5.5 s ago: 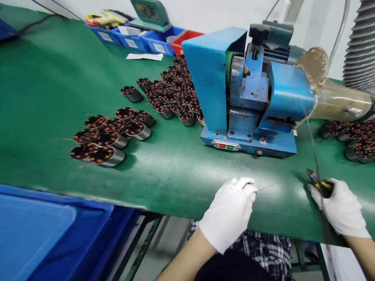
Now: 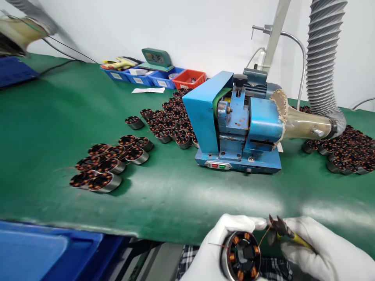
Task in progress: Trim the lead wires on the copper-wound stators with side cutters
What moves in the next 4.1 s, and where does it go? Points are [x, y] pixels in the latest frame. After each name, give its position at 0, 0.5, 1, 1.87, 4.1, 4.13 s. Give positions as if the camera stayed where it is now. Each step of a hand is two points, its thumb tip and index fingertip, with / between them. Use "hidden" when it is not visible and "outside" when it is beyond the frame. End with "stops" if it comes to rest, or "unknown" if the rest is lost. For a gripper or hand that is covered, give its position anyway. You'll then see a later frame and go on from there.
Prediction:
yellow-handled side cutters: [288, 233] [289, 234] [290, 226] [280, 229] [280, 213] [280, 213]
copper-wound stator: [241, 256] [239, 260] [247, 240] hidden [255, 241] [253, 240]
left hand: [253, 233]/[254, 231] [258, 259]/[255, 237] [260, 256]/[253, 218] unknown
right hand: [282, 249]/[265, 246] [280, 244]/[274, 246] [272, 233]/[261, 222] [256, 234]/[250, 226] [248, 242]/[253, 219] [248, 242]/[253, 219]

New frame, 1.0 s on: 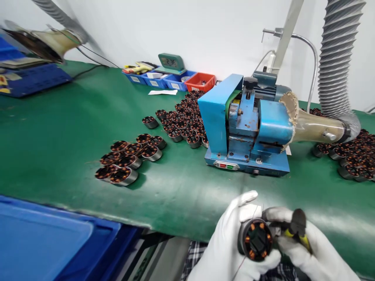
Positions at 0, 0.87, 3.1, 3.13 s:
yellow-handled side cutters: [299, 229] [290, 230] [290, 214] [290, 214]
copper-wound stator: [255, 239] hidden [263, 240] [261, 239]
right hand: [281, 234]/[269, 223] [264, 233]/[259, 225] [255, 242]/[261, 220] [255, 242]/[261, 220]

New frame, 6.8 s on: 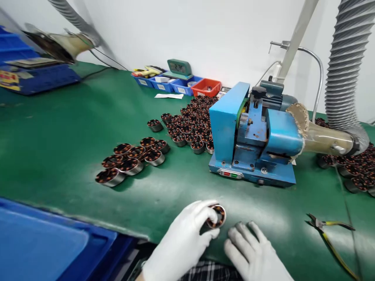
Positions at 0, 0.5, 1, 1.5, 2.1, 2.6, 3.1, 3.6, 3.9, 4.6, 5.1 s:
copper-wound stator: [216, 216] [211, 210] [248, 225] [248, 225] [245, 225] [256, 239] [251, 233] [247, 228] [245, 225] [252, 236] [253, 240]
left hand: [211, 229]/[215, 226] [221, 213]/[210, 219] [250, 240]/[240, 197] [259, 238]/[246, 200] [257, 235]/[249, 214] [281, 280]/[255, 200] [255, 229]/[257, 231] [254, 230]/[257, 232] [252, 239]/[248, 216] [252, 256]/[265, 245] [258, 251]/[262, 228]
right hand: [231, 266]/[224, 238] [293, 209]/[298, 188] [264, 225]/[261, 206] [299, 196]/[296, 196] [269, 215]/[265, 218] [260, 245]/[248, 218] [263, 223]/[266, 236] [265, 230]/[257, 229] [265, 226]/[254, 221] [268, 234]/[266, 247] [268, 233]/[269, 247]

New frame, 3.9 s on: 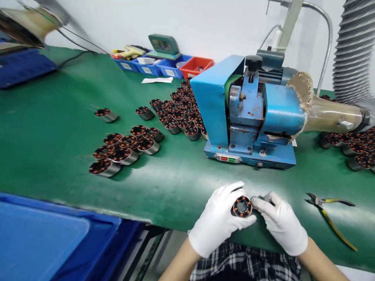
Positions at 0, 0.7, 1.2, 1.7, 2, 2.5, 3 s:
yellow-handled side cutters: [326, 208] [326, 208] [326, 208] [326, 208] [326, 208] [326, 207] [290, 239]
copper-wound stator: [242, 207] [247, 217] [248, 221] [251, 211] [245, 209] [262, 210] hidden
left hand: [250, 219]/[246, 198] [249, 235]/[261, 225] [254, 230]/[258, 211] [244, 214]/[257, 201] [252, 218]/[251, 203] [267, 213]/[268, 204] [265, 223]/[272, 229]
right hand: [263, 206]/[252, 202] [265, 214]/[262, 227] [265, 214]/[265, 227] [259, 202]/[256, 220] [284, 204]/[270, 208] [320, 211]/[330, 200] [286, 255]/[280, 244]

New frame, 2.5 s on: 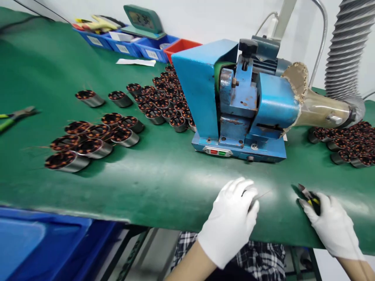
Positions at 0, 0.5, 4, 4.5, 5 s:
yellow-handled side cutters: [311, 199] [279, 234] hidden [320, 202] [301, 234]
copper-wound stator: [252, 205] hidden hidden hidden [260, 254]
left hand: [257, 207]/[258, 198] [254, 217]/[261, 222] unknown
right hand: [305, 203]/[315, 192] [273, 247]/[268, 236] [344, 183]/[337, 176] [318, 202]/[323, 197] [285, 240]/[270, 237]

